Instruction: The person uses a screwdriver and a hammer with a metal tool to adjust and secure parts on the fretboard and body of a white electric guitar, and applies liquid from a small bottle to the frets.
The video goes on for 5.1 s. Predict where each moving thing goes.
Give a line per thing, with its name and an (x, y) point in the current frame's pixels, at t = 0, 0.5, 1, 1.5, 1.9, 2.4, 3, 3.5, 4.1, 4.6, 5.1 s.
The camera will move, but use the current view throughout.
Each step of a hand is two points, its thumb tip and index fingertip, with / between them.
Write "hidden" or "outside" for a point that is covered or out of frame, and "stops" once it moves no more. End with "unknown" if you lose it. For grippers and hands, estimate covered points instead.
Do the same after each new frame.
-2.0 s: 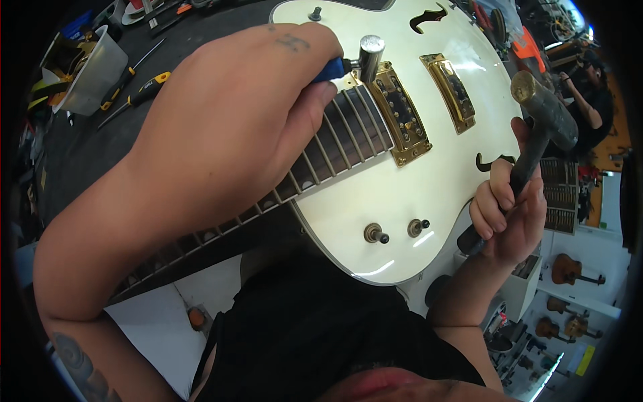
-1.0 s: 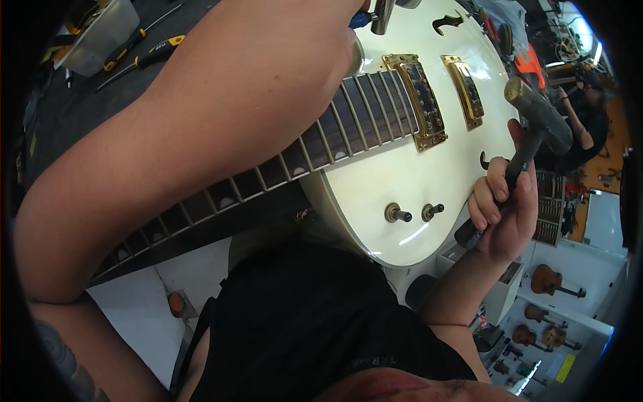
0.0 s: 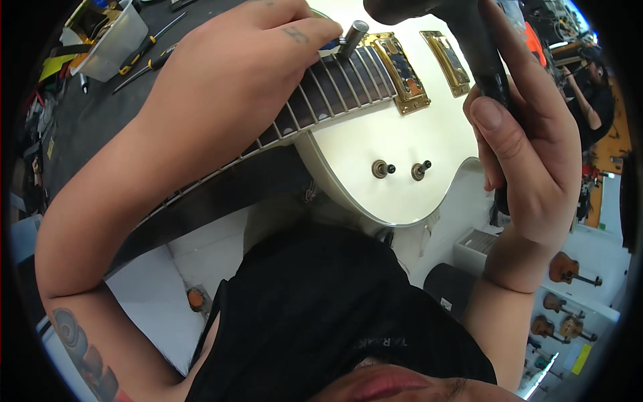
black hammer with brass face: (480, 50) (460, 39) (456, 44) (467, 51) (518, 43) (529, 60) hidden hidden hidden (497, 104) (497, 104)
blue-handled metal fret setting tool: (342, 42) (345, 51) (348, 55) (353, 59) (361, 62) (363, 69) (363, 77) (367, 83) (359, 94) (377, 96) (377, 97)
left hand: (304, 56)/(331, 27) (303, 68)/(326, 40) (306, 70)/(326, 46) (310, 74)/(330, 50) (310, 79)/(330, 53) (311, 87)/(336, 58) (321, 93)/(349, 62) (323, 97)/(350, 66) (322, 108)/(360, 73) (323, 100)/(360, 72) (329, 94)/(381, 80)
right hand: (486, 103)/(486, 20) (473, 104)/(483, 26) (459, 109)/(478, 20) (487, 129)/(497, 54) (496, 129)/(511, 49) (495, 143)/(517, 63) unknown

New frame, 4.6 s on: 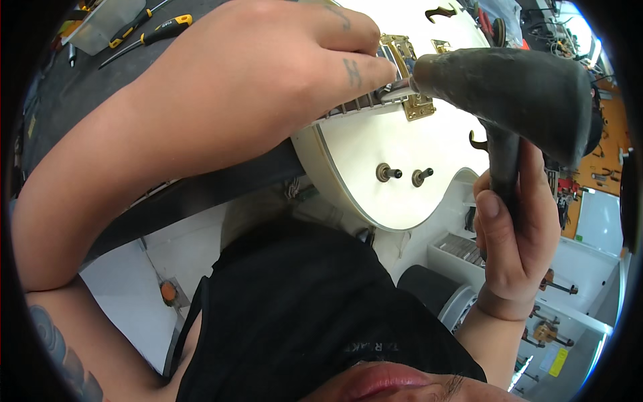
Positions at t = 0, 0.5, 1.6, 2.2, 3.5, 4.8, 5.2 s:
black hammer with brass face: (505, 116) (505, 116) (529, 83) (492, 61) (483, 27) (537, 108) (521, 103)
blue-handled metal fret setting tool: (392, 92) (393, 94) (391, 79) (376, 62) (366, 39) (322, 7) (327, 12)
left hand: (334, 90)/(375, 66) (341, 84)/(401, 77) (340, 83)/(383, 59) (327, 71)/(359, 46) (325, 53)/(353, 27) (294, 19)/outside (296, 20)/outside
right hand: (507, 194)/(542, 126) (512, 193)/(544, 128) (523, 153)/(545, 87) (500, 138)/(519, 67) (503, 99)/(501, 29) (537, 136)/(528, 95) (528, 128)/(511, 91)

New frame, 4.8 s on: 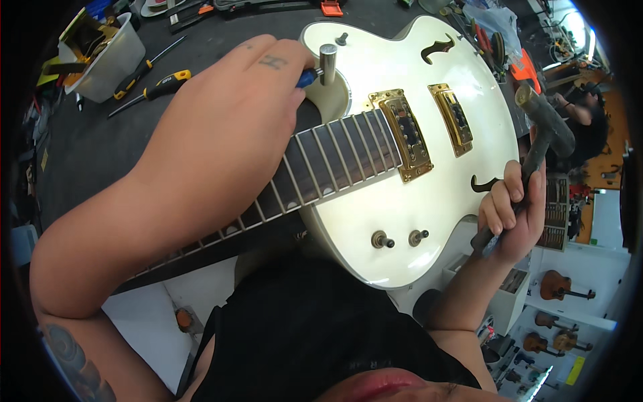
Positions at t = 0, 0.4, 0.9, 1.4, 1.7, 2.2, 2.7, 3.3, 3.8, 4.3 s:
black hammer with brass face: (540, 143) (524, 135) (525, 142) (523, 145) (517, 147) (500, 231) (495, 236) stops
blue-handled metal fret setting tool: (315, 73) (321, 77) (307, 95) (282, 219) (278, 227) (296, 217) (292, 147) (300, 151) (326, 201) (351, 237)
left hand: (289, 89)/(306, 63) (290, 91)/(315, 61) (287, 112)/(310, 80) (300, 174)/(315, 161) (290, 174)/(319, 151) (287, 163)/(343, 132) (300, 130)/(336, 116) (303, 116)/(342, 113) (317, 148)/(353, 141) (349, 198)/(362, 174)
right hand: (540, 173)/(531, 129) (531, 163)/(514, 123) (529, 166)/(512, 127) (529, 167)/(507, 132) (531, 169)/(514, 154) (514, 183)/(504, 185) (508, 187)/(499, 186) (507, 188)/(498, 185) (507, 190)/(498, 183) (507, 184)/(498, 174)

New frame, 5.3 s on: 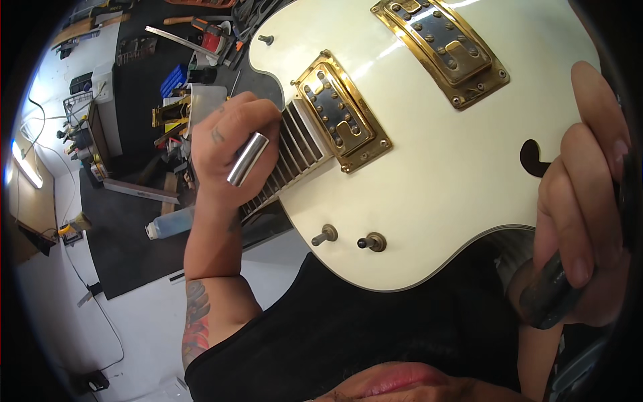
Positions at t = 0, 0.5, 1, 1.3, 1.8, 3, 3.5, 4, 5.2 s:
black hammer with brass face: (551, 291) (549, 289) (551, 287) (552, 288) (554, 293) (301, 171) (228, 219) (199, 183) (177, 146)
blue-handled metal fret setting tool: (246, 158) (267, 200) (254, 233) (237, 134) (234, 157) (276, 177) (273, 184) (259, 186) (253, 172)
left hand: (270, 122)/(276, 113) (295, 156)/(291, 141) (302, 211)/(286, 186) (235, 161)/(224, 122) (231, 163)/(223, 142) (278, 180)/(262, 175) (276, 183)/(260, 178) (263, 190)/(252, 182) (258, 176)/(245, 167)
right hand: (615, 174)/(595, 127) (615, 174)/(596, 120) (617, 171)/(596, 110) (613, 173)/(589, 104) (612, 166)/(583, 90) (358, 310)/(354, 172) (295, 330)/(237, 220) (255, 298)/(190, 171) (239, 236)/(193, 111)

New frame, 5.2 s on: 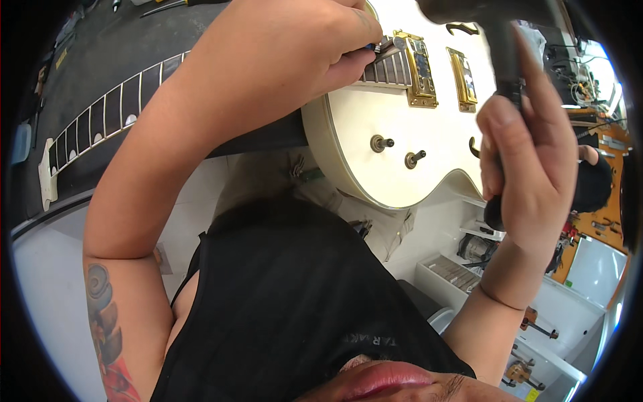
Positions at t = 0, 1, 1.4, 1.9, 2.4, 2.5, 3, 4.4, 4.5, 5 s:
black hammer with brass face: (502, 45) (482, 62) (502, 59) (509, 55) (489, 44) (507, 45) (495, 47) (513, 55) (491, 56) (487, 65)
blue-handled metal fret setting tool: (380, 48) (377, 37) (380, 34) (377, 28) (375, 24) (375, 25) (375, 22) (376, 28) stops
left hand: (365, 54)/(372, 36) (367, 45)/(375, 29) (368, 40)/(373, 26) (369, 36)/(371, 20) (366, 32)/(369, 14) (364, 34)/(368, 16) (367, 32)/(372, 15) (347, 31)/(359, 10) (353, 33)/(367, 13) (348, 39)/(365, 20)
right hand: (496, 107)/(498, 42) (478, 92)/(486, 30) (476, 90)/(485, 30) (479, 77)/(487, 17) (457, 63)/outside (479, 72)/(490, 10) (490, 89)/(497, 21) (495, 96)/(507, 35) (493, 97)/(505, 37) (477, 103)/(492, 37)

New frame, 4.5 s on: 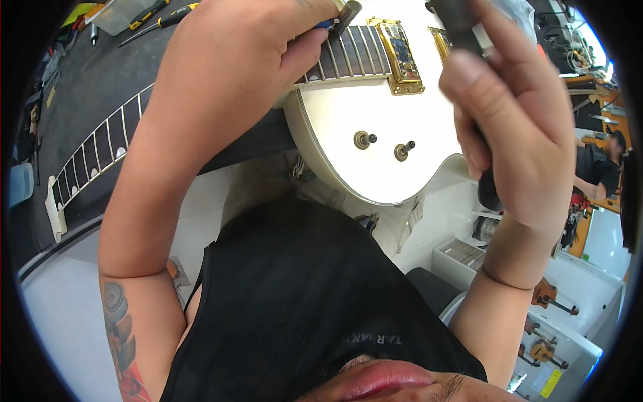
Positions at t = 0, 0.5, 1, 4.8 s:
black hammer with brass face: (462, 28) (458, 39) (468, 50) hidden
blue-handled metal fret setting tool: (336, 22) (333, 26) (338, 33) (288, 56)
left hand: (311, 32)/(323, 8) (308, 38)/(322, 16) (319, 42)/(336, 22) (301, 51)/(302, 23)
right hand: (469, 73)/(477, 4) (452, 83)/(462, 7) (452, 97)/(467, 23) unknown

